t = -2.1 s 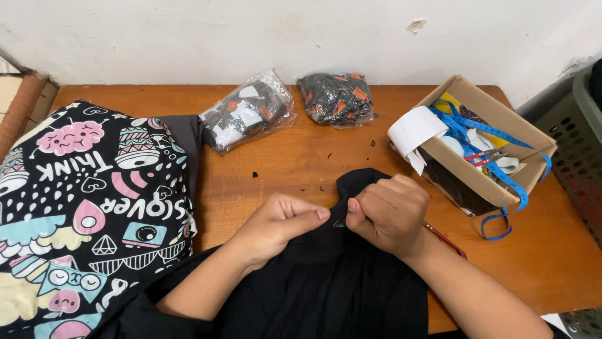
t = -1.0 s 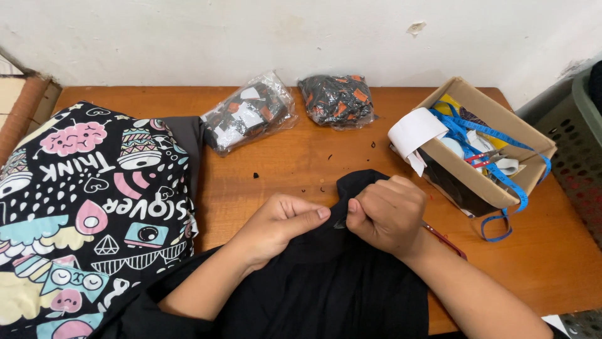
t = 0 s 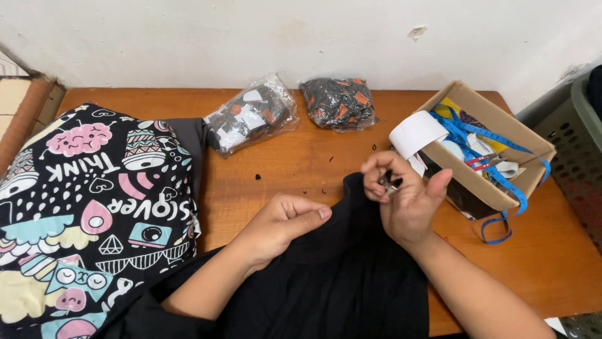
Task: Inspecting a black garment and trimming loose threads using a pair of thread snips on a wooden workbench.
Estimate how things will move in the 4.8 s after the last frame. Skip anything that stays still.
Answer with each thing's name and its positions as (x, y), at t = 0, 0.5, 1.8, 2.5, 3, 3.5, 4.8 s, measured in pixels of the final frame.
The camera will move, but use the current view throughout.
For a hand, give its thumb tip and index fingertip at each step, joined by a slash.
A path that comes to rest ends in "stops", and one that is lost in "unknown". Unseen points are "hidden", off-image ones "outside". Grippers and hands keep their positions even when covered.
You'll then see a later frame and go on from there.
black garment: (327, 281) (327, 267) (325, 278) stops
black thread snips: (389, 185) (407, 171) (396, 195) (356, 219) (345, 220) stops
left hand: (325, 213)/(337, 211) (316, 209)/(319, 206) (327, 217)/(335, 211) (315, 209)/(323, 220) (319, 209)/(322, 229) (322, 208)/(321, 234) (318, 209)/(324, 215)
right hand: (449, 174)/(360, 167) (372, 163)/(375, 177) (355, 194)/(379, 201) (360, 197)/(364, 211) (351, 195)/(360, 212) stops

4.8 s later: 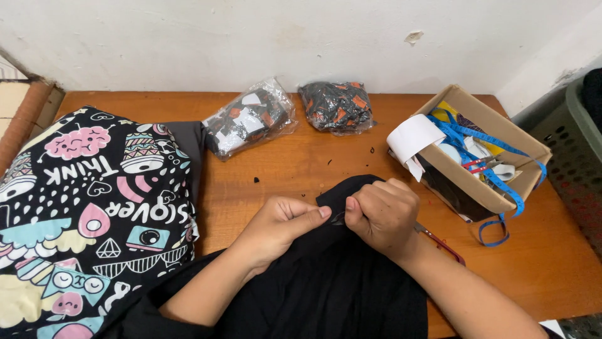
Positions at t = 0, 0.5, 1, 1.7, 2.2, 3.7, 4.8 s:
black garment: (325, 284) (325, 285) (325, 286) (326, 282) (327, 282) (327, 274) (329, 262)
black thread snips: (341, 218) (342, 219) (338, 220) (372, 205) (365, 201) (393, 184) (399, 160)
left hand: (317, 212)/(323, 218) (318, 211)/(324, 216) (317, 211)/(323, 217) (315, 206)/(322, 214) (313, 198)/(322, 216) (329, 222)/(337, 213) (304, 204)/(326, 191)
right hand: (349, 196)/(357, 215) (350, 195)/(362, 216) (345, 197)/(356, 215) (390, 195)/(367, 208) (337, 205)/(332, 181) (366, 170)/(372, 197) (398, 169)/(380, 166)

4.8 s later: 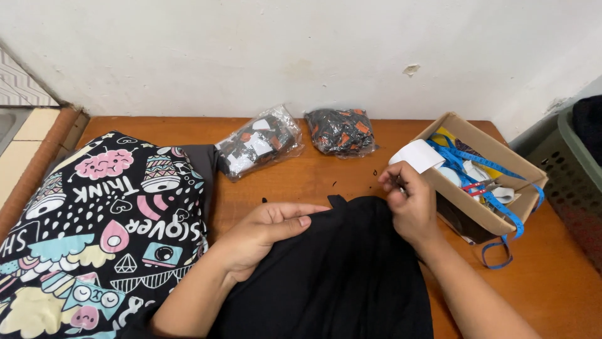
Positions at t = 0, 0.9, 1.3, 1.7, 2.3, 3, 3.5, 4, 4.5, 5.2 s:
black garment: (334, 281) (334, 288) (333, 291) stops
black thread snips: (400, 184) (354, 241) (349, 243) (347, 245) (349, 242) (344, 244) (351, 241) (348, 241) stops
left hand: (310, 224)/(331, 212) (317, 228)/(323, 224) (327, 240)/(327, 231) (324, 237)/(333, 226) stops
right hand: (399, 192)/(382, 188) (361, 221)/(367, 234) (355, 225)/(364, 236) (352, 228)/(361, 237) (356, 227)/(366, 236) (352, 228)/(364, 237) (361, 225)/(369, 235) (358, 223)/(367, 236) stops

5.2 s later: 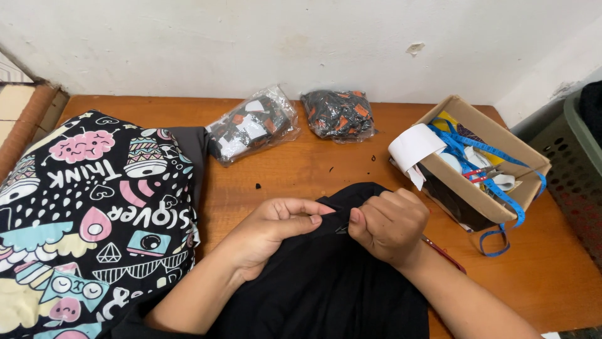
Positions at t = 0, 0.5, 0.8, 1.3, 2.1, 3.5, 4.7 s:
black thread snips: (344, 230) (343, 231) (341, 229) (341, 230) (339, 230) (335, 231) (402, 174)
left hand: (320, 223)/(333, 214) (321, 223)/(335, 215) (321, 223)/(334, 215) (321, 222)/(335, 214) (318, 219)/(328, 213) (318, 218)/(328, 213) (312, 210)/(323, 200)
right hand: (356, 208)/(367, 223) (354, 211)/(364, 222) (351, 214)/(365, 223) (351, 214)/(363, 221) (346, 215)/(360, 220) (345, 212)/(359, 223) (379, 168)/(390, 146)

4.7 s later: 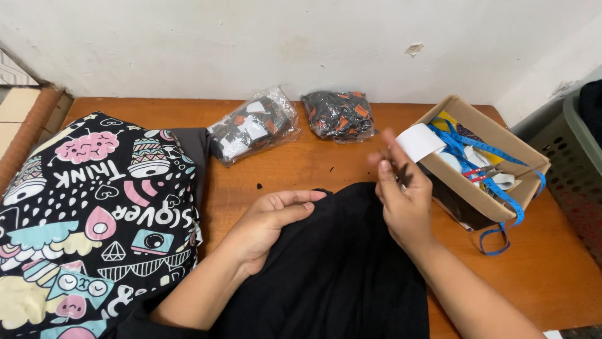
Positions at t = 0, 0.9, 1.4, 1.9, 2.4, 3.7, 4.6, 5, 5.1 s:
black thread snips: (401, 173) (408, 165) (378, 201) (379, 187) (337, 218) (332, 217) stops
left hand: (313, 209)/(323, 199) (311, 207)/(320, 206) (317, 222)/(322, 220) (310, 212)/(317, 209) (312, 213)/(321, 193) (311, 212)/(319, 199) stops
right hand: (379, 167)/(389, 145) (389, 153)/(378, 148) (347, 190)/(345, 195) (380, 192)/(363, 179) (338, 220)/(333, 205) (333, 216)/(327, 206) stops

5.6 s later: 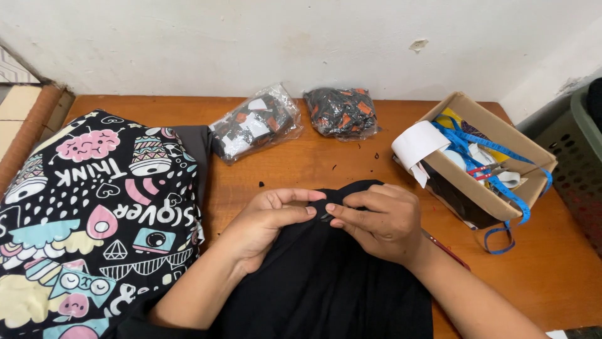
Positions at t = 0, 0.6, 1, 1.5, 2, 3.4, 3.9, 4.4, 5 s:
black garment: (329, 278) (329, 278) (329, 278) (329, 278) (329, 279) (329, 275) (333, 254) (335, 240) (338, 244)
black thread snips: (329, 217) (332, 216) (329, 218) (329, 220) (327, 219) (374, 203) (412, 184) (381, 183) (382, 195)
left hand: (315, 211)/(323, 198) (314, 211)/(322, 196) (315, 212)/(323, 199) (315, 213)/(323, 199) (315, 212)/(322, 199) (315, 228)/(314, 210) (326, 195)/(323, 198) (331, 185)/(337, 202) (328, 191)/(321, 209)
right hand: (331, 215)/(324, 207) (334, 214)/(329, 204) (330, 216)/(324, 208) (330, 216)/(325, 209) (329, 217)/(322, 210) (343, 198)/(343, 207) (388, 175)/(379, 177) (354, 177)/(349, 179) (355, 214)/(367, 162)

